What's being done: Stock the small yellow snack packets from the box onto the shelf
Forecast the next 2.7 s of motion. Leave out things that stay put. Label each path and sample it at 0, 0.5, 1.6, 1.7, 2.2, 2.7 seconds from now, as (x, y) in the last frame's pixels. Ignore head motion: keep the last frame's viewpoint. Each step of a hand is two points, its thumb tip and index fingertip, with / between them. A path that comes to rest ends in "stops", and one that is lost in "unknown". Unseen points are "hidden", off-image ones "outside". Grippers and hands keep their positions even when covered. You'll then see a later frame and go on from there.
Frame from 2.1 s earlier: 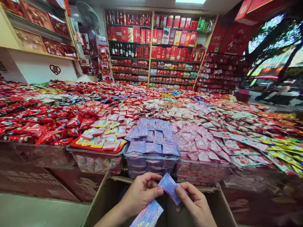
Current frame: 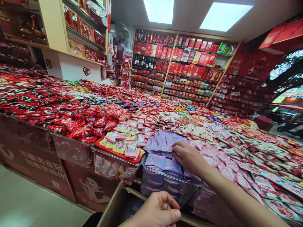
purple snack packet: hidden outside (184, 213) (182, 211) (182, 217) (185, 217)
left hand: (184, 213)/(176, 209) (174, 198)/(172, 192) (183, 208)/(178, 196) (183, 208)/(176, 188) (182, 213)/(178, 190) (186, 216)/(176, 216)
right hand: (174, 151)/(173, 153) outside (197, 222)/(194, 206) (193, 220)/(191, 206) (194, 226)/(191, 220) outside/(192, 222)

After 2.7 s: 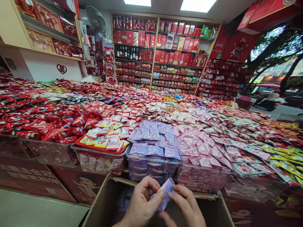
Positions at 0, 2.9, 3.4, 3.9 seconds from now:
left hand: (164, 191)/(157, 194) (153, 188)/(157, 193) unknown

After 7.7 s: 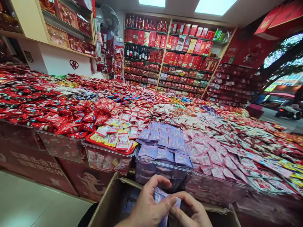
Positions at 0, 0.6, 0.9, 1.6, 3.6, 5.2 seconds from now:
purple snack packet: (171, 201) (180, 195) (175, 198) (176, 197) (147, 128) hidden
purple snack packet: (162, 218) (164, 222) (161, 222) (163, 224) hidden (174, 191)
left hand: (173, 199)/(169, 186) (174, 189)/(176, 203) (173, 188)/(175, 188) (177, 199)/(168, 170) unknown
right hand: (171, 206)/(168, 202) (188, 192)/(186, 201) (184, 200)/(178, 204) (187, 198)/(184, 189) (151, 128)/(151, 128) (189, 188)/(178, 182)

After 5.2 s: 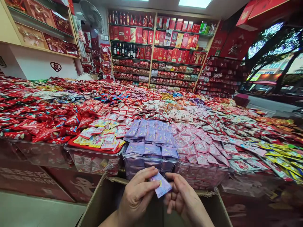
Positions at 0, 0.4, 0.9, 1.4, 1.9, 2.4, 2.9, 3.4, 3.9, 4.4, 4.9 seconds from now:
purple snack packet: (161, 185) (164, 182) (158, 183) (166, 179) (144, 124) hidden hidden hidden hidden hidden hidden
purple snack packet: hidden hidden hidden hidden hidden hidden hidden hidden (158, 197) (154, 189) (152, 185)
left hand: (154, 189)/(163, 184) (154, 183)/(151, 164) (158, 184)/(152, 164) (151, 181)/(151, 167) (154, 196)/(164, 185) (126, 158)/(128, 155) (127, 161)/(129, 158) (135, 171)/(139, 171) (164, 215)/(167, 190) (162, 190)/(162, 178) (163, 187)/(159, 178)
right hand: (176, 179)/(167, 176) (170, 186)/(169, 179) (166, 200)/(163, 194) (172, 178)/(170, 179) (149, 125)/(147, 126) (154, 171)/(147, 174) unknown

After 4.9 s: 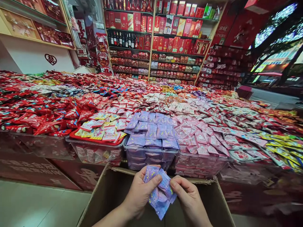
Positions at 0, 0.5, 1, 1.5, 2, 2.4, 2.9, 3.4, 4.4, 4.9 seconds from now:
purple snack packet: (167, 185) (166, 174) (171, 181) (166, 156) (149, 143) (150, 143) (150, 139) (155, 160) (154, 145) (154, 144)
purple snack packet: (160, 205) (150, 203) (150, 206) (142, 183) (139, 178) (139, 179) (140, 178) hidden hidden hidden
purple snack packet: (151, 175) (146, 168) (148, 174) (135, 163) (135, 160) (135, 161) (133, 161) (147, 186) (142, 166) (144, 164)
left hand: (162, 176)/(159, 168) (160, 175)/(155, 169) (161, 182)/(158, 171) (144, 162)/(143, 152) (142, 159)/(140, 144) (142, 159)/(142, 145) (141, 160)/(143, 150) (158, 193)/(162, 167) (145, 167)/(148, 148) (145, 166)/(151, 149)
right hand: (172, 183)/(170, 191) (174, 192)/(171, 180) (174, 190)/(174, 184) (174, 165)/(170, 158) (154, 147)/(150, 146) (155, 147)/(150, 142) (155, 143)/(154, 144) (166, 168)/(160, 160) (162, 144)/(163, 147) (161, 142)/(161, 144)

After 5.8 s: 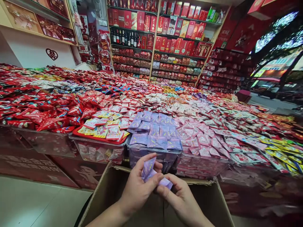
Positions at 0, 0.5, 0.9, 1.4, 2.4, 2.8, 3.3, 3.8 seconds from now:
purple snack packet: (164, 183) (167, 178) (167, 177) (169, 116) hidden hidden hidden hidden
purple snack packet: (148, 168) (147, 168) (146, 170) (149, 169) (155, 166) (162, 172) (162, 172) (160, 168)
left hand: (159, 175)/(154, 157) (160, 174)/(154, 163) (159, 175)/(152, 167) (149, 163)/(151, 166) (156, 170)/(152, 152) (158, 167)/(155, 156) (162, 175)/(160, 167) (160, 171)/(153, 168)
right hand: (158, 186)/(158, 191) (167, 183)/(164, 181) (170, 183)/(166, 176) (171, 110)/(172, 112) (159, 155)/(159, 156) (168, 162)/(169, 169) (166, 175)/(166, 169) (163, 176)/(168, 166)

